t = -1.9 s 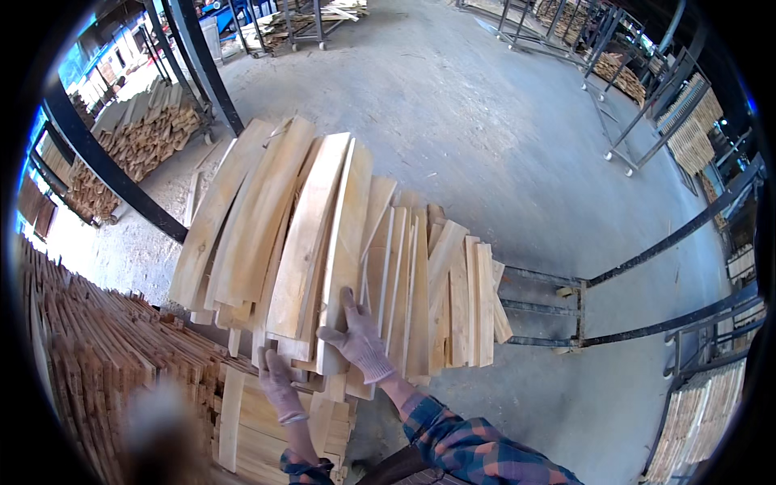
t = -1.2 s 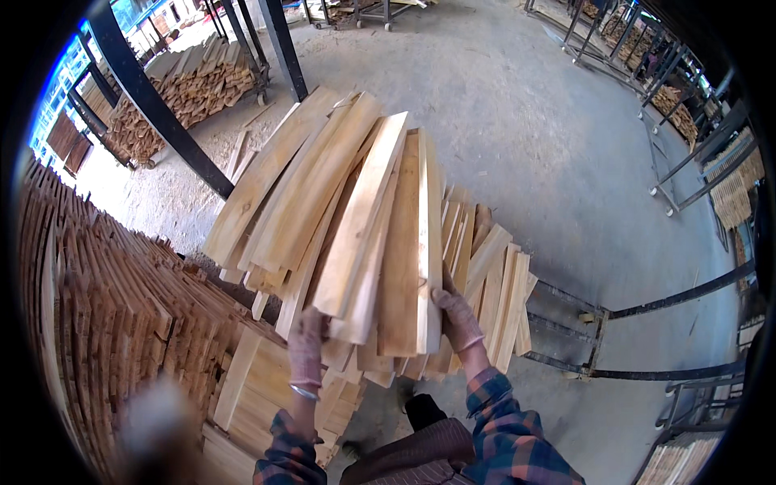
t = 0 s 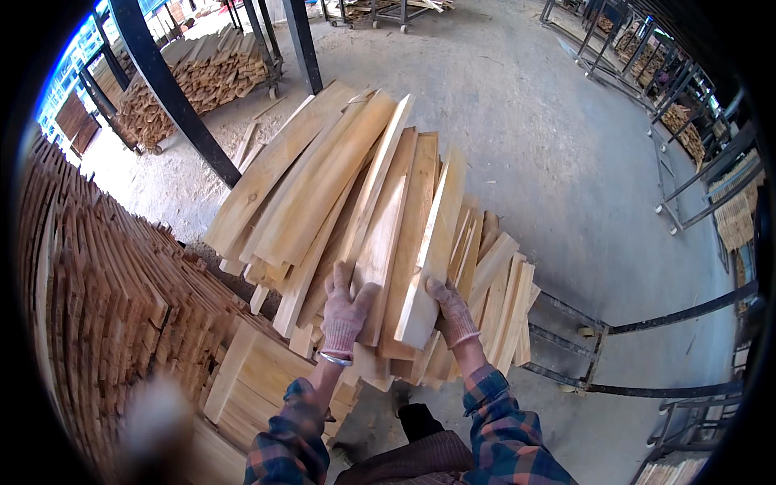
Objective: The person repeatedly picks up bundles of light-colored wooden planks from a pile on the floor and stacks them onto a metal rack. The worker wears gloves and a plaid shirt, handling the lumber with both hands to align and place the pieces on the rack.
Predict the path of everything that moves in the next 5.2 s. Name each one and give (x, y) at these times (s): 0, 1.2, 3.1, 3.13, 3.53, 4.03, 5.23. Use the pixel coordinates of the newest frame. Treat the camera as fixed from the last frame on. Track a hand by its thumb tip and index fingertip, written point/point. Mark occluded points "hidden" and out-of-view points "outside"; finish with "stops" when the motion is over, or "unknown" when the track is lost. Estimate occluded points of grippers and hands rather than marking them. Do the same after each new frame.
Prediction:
first bundle of light wooden planks: (400, 242) (409, 301) (231, 384) (231, 389) (282, 404) (291, 405) (283, 408)
left hand: (373, 289)/(335, 263) (368, 354)/(363, 354) (235, 427)/(220, 417) (234, 430)/(221, 419) (274, 435)/(253, 437) (275, 432)/(276, 436) (262, 447)/(240, 446)
right hand: (432, 281)/(427, 270) (444, 345)/(441, 336) (250, 422)/(239, 387) (249, 423)/(238, 386) (298, 411)/(288, 382) (300, 392)/(302, 370) (303, 382)/(306, 374)

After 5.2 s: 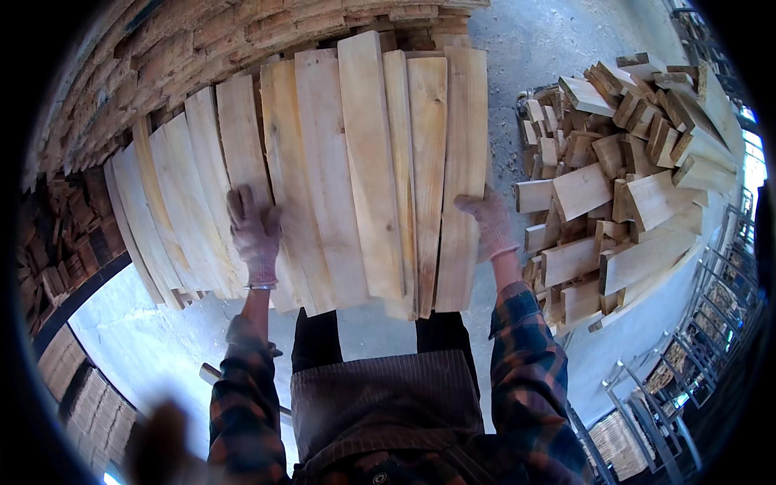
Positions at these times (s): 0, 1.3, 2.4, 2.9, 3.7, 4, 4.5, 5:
first bundle of light wooden planks: (361, 179) (383, 176) (352, 175) stops
narrow tan wooden plank: hidden hidden (246, 215) (254, 213) (223, 242) (221, 232) stops
pale pinkish wooden plank: (463, 176) (487, 155) (471, 151) (469, 149) (496, 163) (492, 163) (488, 157) (497, 154)
left hand: (275, 210)/(240, 187) (419, 204)/(373, 172) (286, 249)/(235, 221) (273, 241)/(229, 220) (247, 242)/(205, 237) (249, 240)/(205, 238) (309, 305)/(314, 303) (321, 296)/(312, 295)
right hand: (461, 198)/(463, 186) (488, 170)/(487, 164) (467, 161)/(466, 152) (464, 161)/(465, 153) (497, 183)/(499, 169) (487, 182)/(487, 168) (488, 181)/(484, 169) (498, 177)/(494, 163)

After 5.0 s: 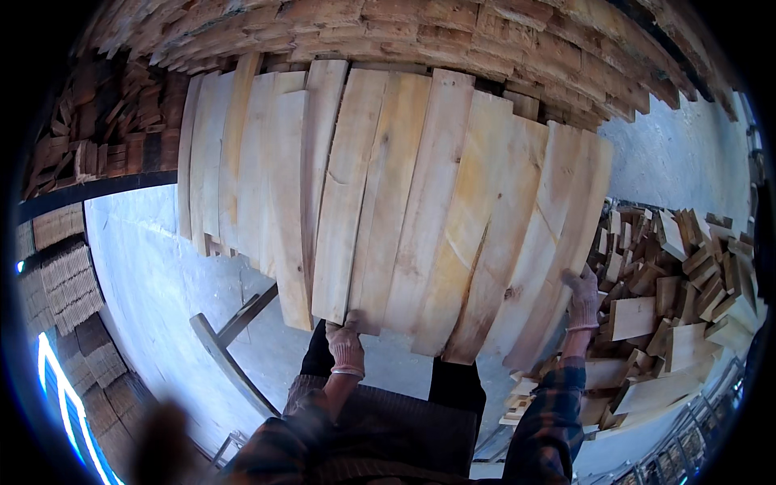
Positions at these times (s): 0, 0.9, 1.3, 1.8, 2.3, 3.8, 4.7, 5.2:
narrow tan wooden plank: (289, 209) (289, 209) (289, 209) (289, 209) (292, 219) (262, 302) (201, 245) (225, 244)
pale pinkish wooden plank: (572, 252) (570, 253) (567, 250) (576, 248) (505, 226) (343, 257) (198, 270) (238, 100)
left hand: (354, 312)/(344, 306) (349, 312)/(346, 302) (339, 318)/(341, 314) (353, 311)/(346, 300) (300, 249)/(263, 229) (271, 292)/(279, 288) (220, 294)/(237, 277) (275, 227)/(262, 200)
right hand: (565, 273)/(566, 258) (563, 268)/(561, 256) (564, 267)/(562, 254) (570, 262)/(571, 251) (500, 274)/(521, 239) (375, 326)/(370, 272) (233, 315)/(225, 272) (277, 113)/(259, 97)

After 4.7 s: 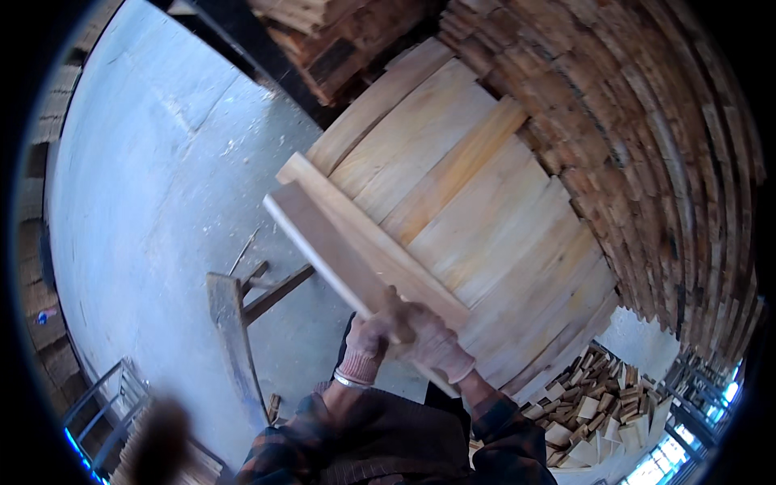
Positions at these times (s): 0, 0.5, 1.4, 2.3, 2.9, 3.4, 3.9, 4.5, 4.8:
second bundle of light wooden planks: hidden hidden (591, 466) (598, 468) (593, 473) (584, 454) (570, 466) (579, 470) (570, 466)
pale pinkish wooden plank: (339, 261) (479, 119) hidden hidden hidden hidden hidden hidden hidden
left hand: (392, 319)/(395, 298) (447, 268)/(446, 233) (578, 340)/(588, 311) (588, 446)/(613, 436) (611, 440)/(612, 429) (588, 407)/(606, 400) (593, 442)/(600, 431) (576, 455)/(583, 442) (582, 447)/(578, 445)
right hand: (393, 343)/(401, 294) (502, 172)/(497, 141) (546, 461)/(554, 458) (604, 455)/(599, 444) (564, 477)/(558, 478) (551, 463)/(546, 458) (544, 474)/(544, 469) (561, 471)/(549, 470) (551, 481)/(543, 471)

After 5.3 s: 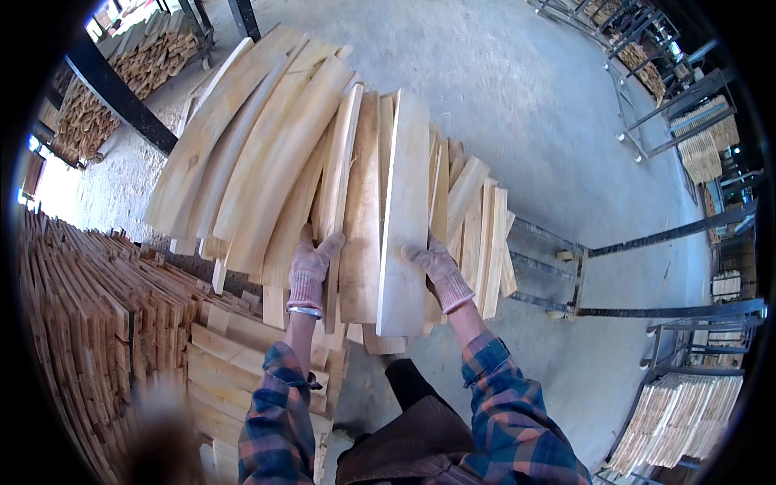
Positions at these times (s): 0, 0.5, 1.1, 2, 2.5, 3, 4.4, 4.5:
second bundle of light wooden planks: (370, 212) (389, 283) (376, 315) (229, 388) (222, 464) (243, 483) (252, 475) (251, 472)
whitish plank with bark edge: hidden hidden hidden hidden (215, 483) outside stops
left hand: (341, 236)/(313, 227) (360, 321)/(356, 313) (369, 381)/(328, 335) (267, 425)/(261, 413) (265, 473)/(263, 466) outside outside outside
right hand: (404, 248)/(409, 228) (426, 317)/(428, 296) (418, 383)/(414, 349) (298, 408)/(274, 398) outside/(252, 474) (256, 473)/(243, 455) (286, 311)/(284, 300) (290, 305)/(286, 295)

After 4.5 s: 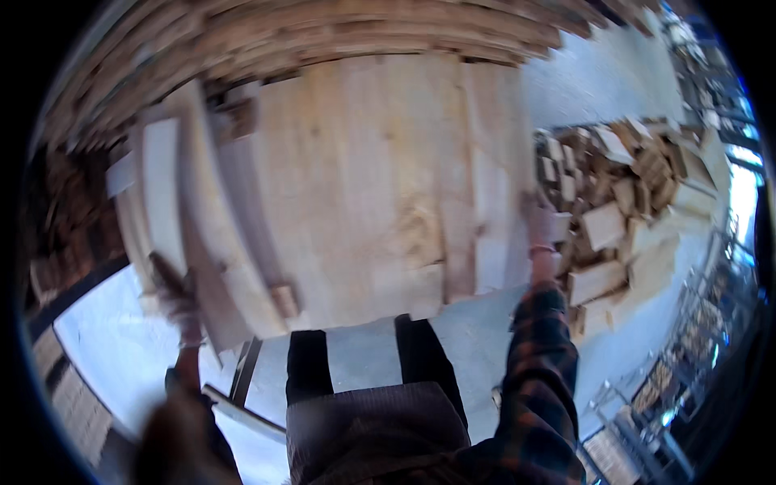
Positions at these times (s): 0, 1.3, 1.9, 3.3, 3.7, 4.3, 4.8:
second bundle of light wooden planks: (212, 224) (179, 255) (209, 237) (193, 229) (196, 217) (184, 225) (201, 219)
whitish plank with bark edge: (166, 218) (154, 294) (399, 284) (385, 283) stops
yellowish wooden plank: (221, 212) (221, 212) (221, 212) (373, 139) (378, 93) (361, 97) (332, 109)
left hand: (187, 262)/(153, 250) (173, 288)/(173, 263) (215, 256)/(167, 246) (182, 263)/(162, 259) (178, 267)/(161, 258) (175, 272)/(161, 264) (186, 263)/(165, 250)
right hand: (533, 199)/(535, 187) (214, 273)/(223, 226) (414, 280)/(390, 266) (419, 193)/(412, 134) (421, 108)/(383, 88) (401, 96)/(372, 77) (217, 238)/(224, 216)

